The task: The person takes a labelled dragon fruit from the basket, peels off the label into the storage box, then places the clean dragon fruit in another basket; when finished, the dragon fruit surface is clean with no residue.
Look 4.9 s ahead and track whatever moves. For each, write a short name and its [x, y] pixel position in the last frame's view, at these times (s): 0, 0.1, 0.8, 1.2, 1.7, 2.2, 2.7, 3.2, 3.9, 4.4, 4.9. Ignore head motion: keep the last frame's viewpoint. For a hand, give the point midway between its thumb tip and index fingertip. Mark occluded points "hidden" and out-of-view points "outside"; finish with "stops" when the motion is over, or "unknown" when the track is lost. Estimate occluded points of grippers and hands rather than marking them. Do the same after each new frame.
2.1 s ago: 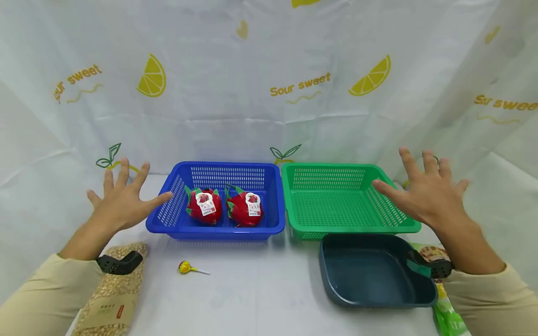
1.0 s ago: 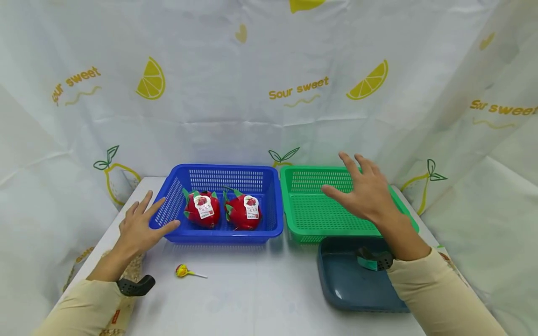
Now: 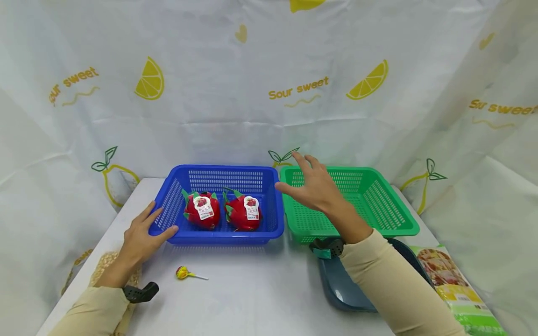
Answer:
red dragon fruit: [243, 213] [243, 213] [243, 213] [243, 213] [243, 214] [243, 214] [243, 211] [251, 202] [265, 236] [260, 271] [260, 284]
white fruit label sticker: [251, 208] [251, 208] [251, 208] [251, 208] [250, 206] [250, 204] [251, 204] [261, 193] [284, 231] [278, 269] [277, 280]
right hand: [292, 169] [281, 169] [251, 185] [253, 194] [250, 202] [248, 207] [249, 204] [256, 195] [272, 232] [268, 268] [268, 282]

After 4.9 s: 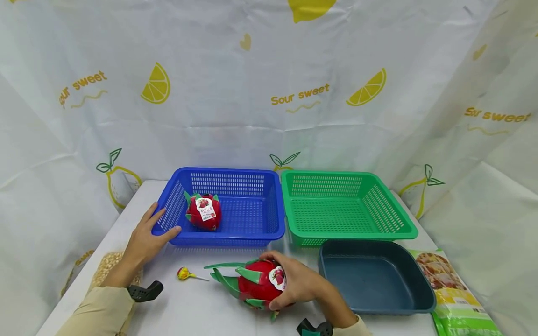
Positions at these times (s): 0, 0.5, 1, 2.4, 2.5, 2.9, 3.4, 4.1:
white fruit label sticker: [278, 278] [272, 276] [275, 273] [274, 269] stops
left hand: [175, 217] [175, 217] [172, 212] [264, 265] [266, 266] [270, 273] stops
right hand: [269, 282] [268, 280] [269, 277] [271, 272] [272, 272] [275, 267] [284, 249] [281, 242]

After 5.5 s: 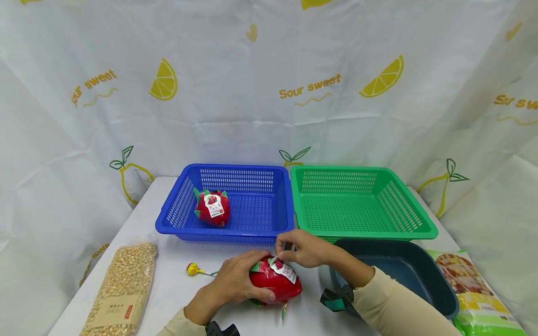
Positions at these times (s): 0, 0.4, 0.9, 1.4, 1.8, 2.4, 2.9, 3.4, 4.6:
white fruit label sticker: [282, 269] [290, 249] [325, 249] [352, 270] [351, 277] stops
right hand: [285, 260] [299, 242] [337, 240] [368, 265] [368, 274] [363, 274] [366, 265] [393, 239] [438, 228]

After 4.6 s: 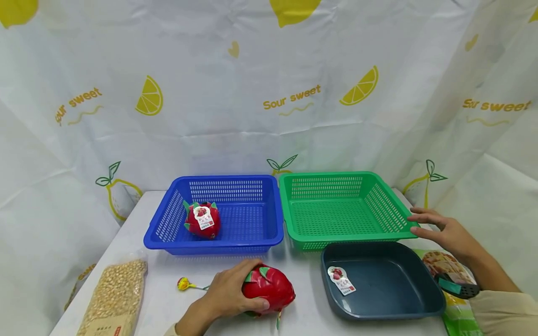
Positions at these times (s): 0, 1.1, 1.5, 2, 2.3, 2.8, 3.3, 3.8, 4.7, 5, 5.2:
red dragon fruit: [267, 290] [272, 276] [290, 243] [332, 205] [338, 201] [351, 216] [359, 219] [362, 219] [366, 217] stops
left hand: [272, 282] [278, 271] [295, 237] [336, 200] [344, 196] [358, 209] [368, 215] [369, 213] [366, 211] [368, 207] [362, 200]

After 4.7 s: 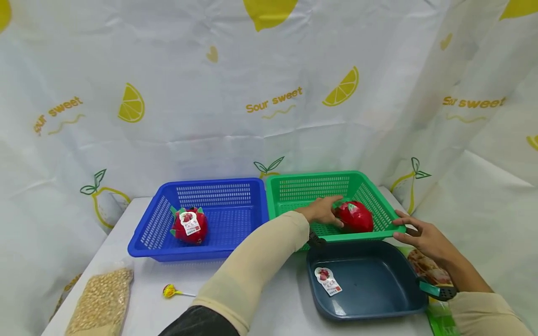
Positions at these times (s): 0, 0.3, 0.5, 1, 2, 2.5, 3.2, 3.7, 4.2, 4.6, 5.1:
left hand: [352, 211] [353, 207] [346, 200] [302, 187] [205, 200] [169, 212] [158, 231] [152, 238] [152, 241] stops
right hand: [401, 231] [401, 231] [401, 231] [401, 230] [402, 230] [401, 228] [401, 228] [401, 228] [401, 228] [402, 227] [409, 217]

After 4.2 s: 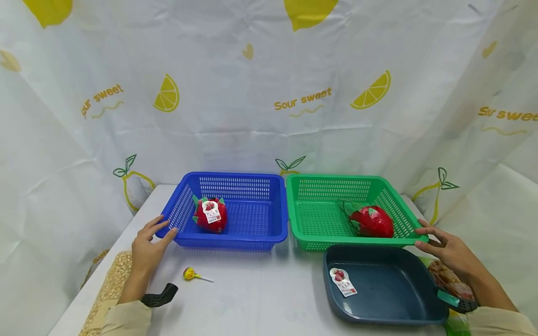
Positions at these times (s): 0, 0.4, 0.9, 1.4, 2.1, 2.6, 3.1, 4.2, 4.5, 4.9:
right hand: [424, 237] [426, 237] [434, 227] [416, 206] [338, 172] [290, 172] [252, 181] [217, 204] stops

